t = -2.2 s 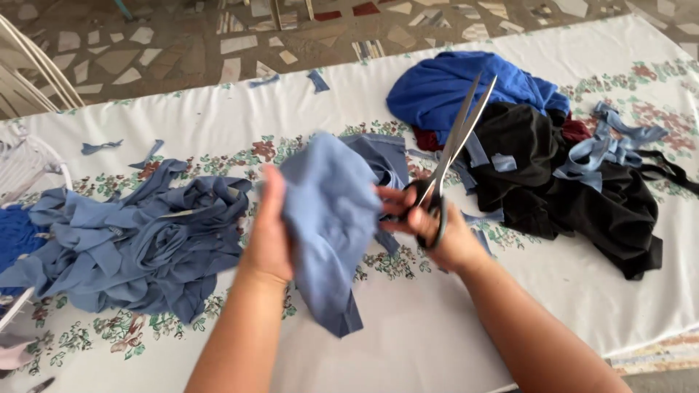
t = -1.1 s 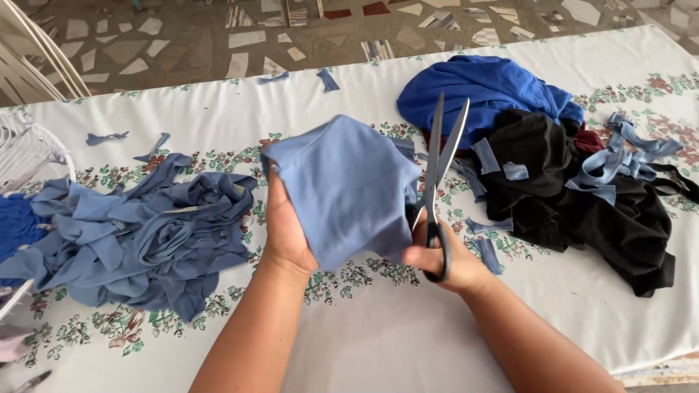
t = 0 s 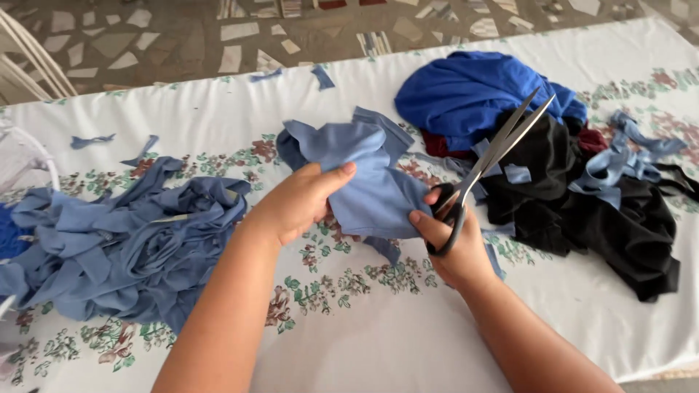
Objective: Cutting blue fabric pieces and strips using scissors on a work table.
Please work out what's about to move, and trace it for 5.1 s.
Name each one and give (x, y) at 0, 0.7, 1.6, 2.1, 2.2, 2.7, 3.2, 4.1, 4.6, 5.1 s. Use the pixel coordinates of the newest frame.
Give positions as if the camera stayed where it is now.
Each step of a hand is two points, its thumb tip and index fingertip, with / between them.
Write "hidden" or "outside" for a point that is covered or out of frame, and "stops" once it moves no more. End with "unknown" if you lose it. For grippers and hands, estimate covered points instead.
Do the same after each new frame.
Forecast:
black-handled scissors: (472, 178) (365, 258) (374, 263) (375, 258) (376, 261) (375, 259) (378, 260) (378, 256) (384, 253) (389, 245)
light blue fabric piece: (366, 180) (291, 159) (305, 168) (307, 173) (306, 173) (309, 171) (309, 172) (309, 168) (321, 162) (339, 161)
left hand: (350, 168)/(334, 191) (260, 167)/(264, 149) (297, 201)/(297, 139) (311, 213)/(297, 141) (305, 209)/(305, 149) (322, 222)/(306, 141) (315, 217)/(311, 147) (323, 216)/(310, 132) (336, 210)/(320, 147) (355, 219)/(343, 156)
right hand: (404, 218)/(424, 200) (398, 285)/(362, 306) (387, 293)/(379, 308) (394, 287)/(378, 311) (392, 294)/(380, 313) (394, 291)/(379, 311) (393, 297)/(389, 313) (390, 292)/(393, 310) (397, 284)/(390, 304) (399, 279)/(394, 297)

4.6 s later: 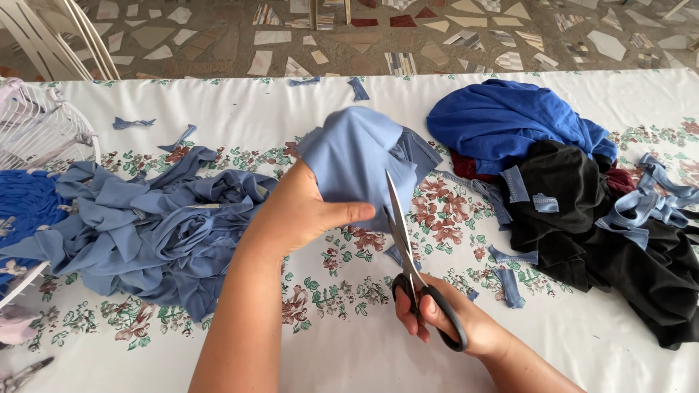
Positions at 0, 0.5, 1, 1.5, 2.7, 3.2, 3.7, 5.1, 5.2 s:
black-handled scissors: (408, 265) (414, 258) (424, 253) (425, 245) (413, 253) (408, 265) (412, 263) (422, 264) (425, 262)
light blue fabric piece: (358, 166) (375, 167) (391, 178) (387, 176) (354, 163) (347, 159) (330, 152) (371, 177) (376, 177)
left hand: (368, 215)/(358, 151) (384, 227)/(379, 163) (394, 242)/(390, 181) (401, 253)/(403, 181) (307, 154)/(327, 150) (301, 164)/(311, 134) (283, 163)/(285, 140) (356, 226)/(364, 152) (359, 228)/(365, 151)
right hand: (422, 298)/(408, 318) (424, 293)/(412, 311) (440, 286)/(418, 306) (432, 282)/(420, 301) (414, 295)/(418, 309) (408, 306)/(416, 317) (422, 311)/(420, 316) (437, 309)/(414, 314) (439, 308)/(414, 313)

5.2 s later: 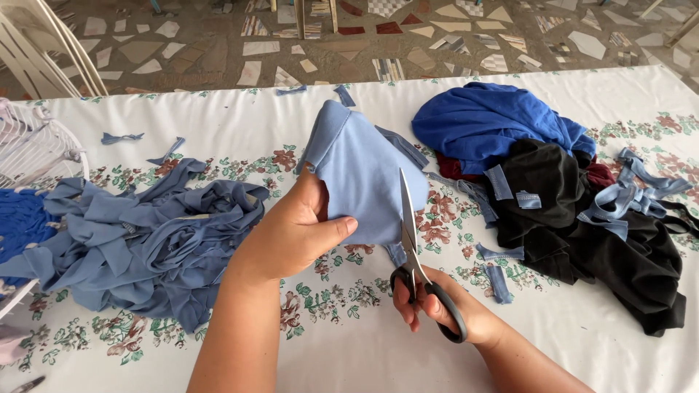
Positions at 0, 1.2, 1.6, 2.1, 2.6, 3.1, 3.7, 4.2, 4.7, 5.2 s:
black-handled scissors: (413, 258) (419, 249) (415, 243) (393, 274) (379, 285) (385, 276) (373, 289) (374, 286) stops
light blue fabric piece: (360, 177) (373, 193) (379, 191) (360, 193) (348, 194) (307, 195) (300, 208) (301, 210) (310, 212) (314, 215)
left hand: (346, 227)/(349, 152) (365, 244)/(381, 178) (365, 210)/(371, 159) (354, 194)/(370, 174) (283, 141)/(348, 156) (255, 192)/(275, 170) (298, 228)/(274, 179) (317, 240)/(290, 195) (320, 246)/(302, 201) (329, 253)/(311, 200)
right hand: (427, 301)/(405, 309) (439, 286)/(412, 301) (419, 290)/(420, 302) (409, 328)/(415, 327) (394, 330)/(398, 330) (394, 311)/(406, 322) (392, 314)/(389, 338) (393, 316)/(389, 336) (394, 309)/(391, 335) (386, 312)/(398, 335)

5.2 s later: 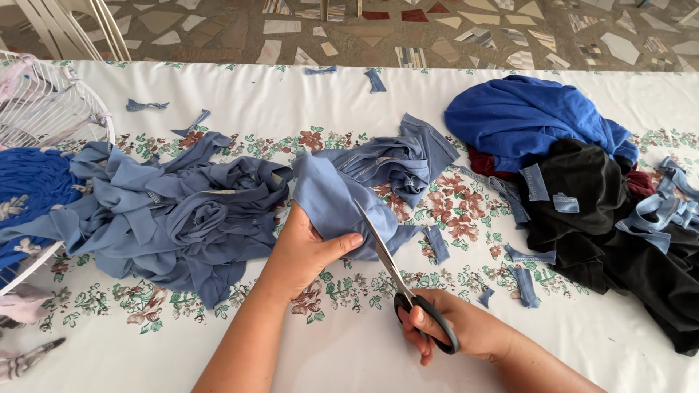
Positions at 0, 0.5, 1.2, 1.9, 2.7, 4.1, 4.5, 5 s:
black-handled scissors: (396, 276) (400, 274) (397, 275) (385, 287) (400, 272) (433, 249) (423, 252) (402, 266)
light blue fabric piece: (341, 203) (349, 207) (334, 206) (317, 205) (334, 170) (398, 203) (381, 192) (357, 184)
left hand: (353, 243)/(338, 187) (375, 265)/(364, 206) (296, 221)/(297, 185) (290, 211)/(312, 185) (277, 146)/(317, 134) (365, 174)/(429, 185) (337, 161)/(362, 152) (332, 155)/(338, 121)
right hand: (408, 308)/(416, 332) (421, 299)/(405, 323) (409, 317)/(415, 333) (397, 327)/(410, 341) (405, 316)/(415, 325) (447, 290)/(429, 305) (427, 292)/(430, 313) (410, 302)/(423, 321)

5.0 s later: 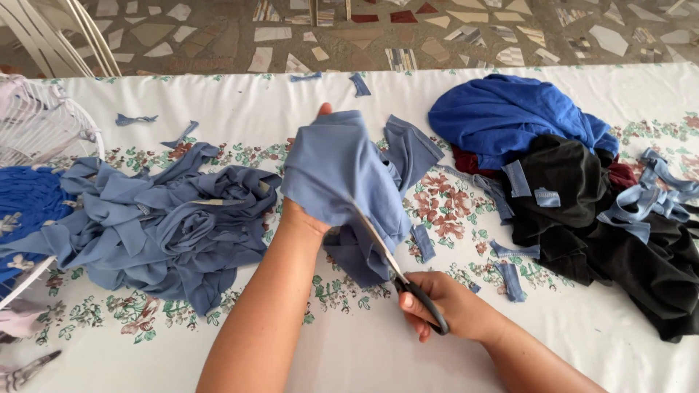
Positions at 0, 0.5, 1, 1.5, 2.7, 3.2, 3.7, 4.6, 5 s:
black-handled scissors: (391, 263) (398, 258) (398, 253) (400, 251) (402, 246) (407, 240) (414, 234) (395, 251) (403, 250)
light blue fabric piece: (344, 186) (350, 188) (348, 183) (353, 183) (355, 187) (366, 188) (377, 194) (346, 180) (346, 178)
left hand: (319, 158)/(323, 124) (319, 169)/(340, 148) (292, 155)/(354, 142) (316, 160)/(341, 148) (344, 209)/(357, 177) (360, 221)/(377, 195) (368, 228)/(389, 187) (302, 155)/(307, 154) (294, 156)/(300, 140)
right hand: (399, 297)/(414, 316) (412, 278)/(407, 305) (410, 270)/(402, 301) (411, 271)/(401, 298) (416, 268)/(409, 294) (413, 266)/(418, 294) (418, 261)/(424, 286) (405, 281)/(419, 306) (411, 280)/(420, 302)

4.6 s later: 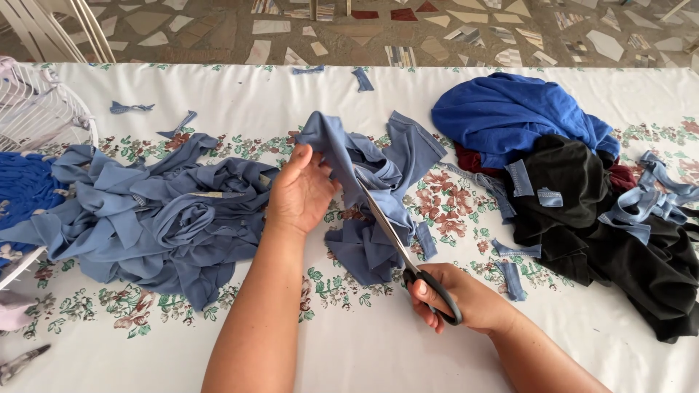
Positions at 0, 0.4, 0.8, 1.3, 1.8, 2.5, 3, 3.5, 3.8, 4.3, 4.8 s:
black-handled scissors: (401, 251) (410, 250) (399, 260) (395, 268) (400, 253) (417, 245) (412, 247) (408, 251) (408, 253) (406, 252) (412, 248)
light blue fabric piece: (352, 177) (351, 175) (335, 169) (333, 172) (353, 164) (369, 174) (357, 172) (352, 170) (348, 166) (348, 162) (357, 168)
left hand: (307, 149)/(313, 149) (298, 151)/(305, 134) (297, 169)/(294, 129) (306, 167)/(317, 144) (329, 152)/(355, 130) (351, 198)/(361, 146) (346, 190)/(350, 144) (345, 185)/(344, 142) (338, 171)/(340, 137) (345, 185)/(344, 133) (354, 196)/(356, 142)
right hand: (412, 282)/(425, 308) (419, 281)/(426, 304) (407, 295)/(420, 310) (408, 303)/(418, 318) (404, 286)/(413, 305) (430, 273)/(414, 297) (422, 275)/(414, 299) (420, 285)/(415, 301) stops

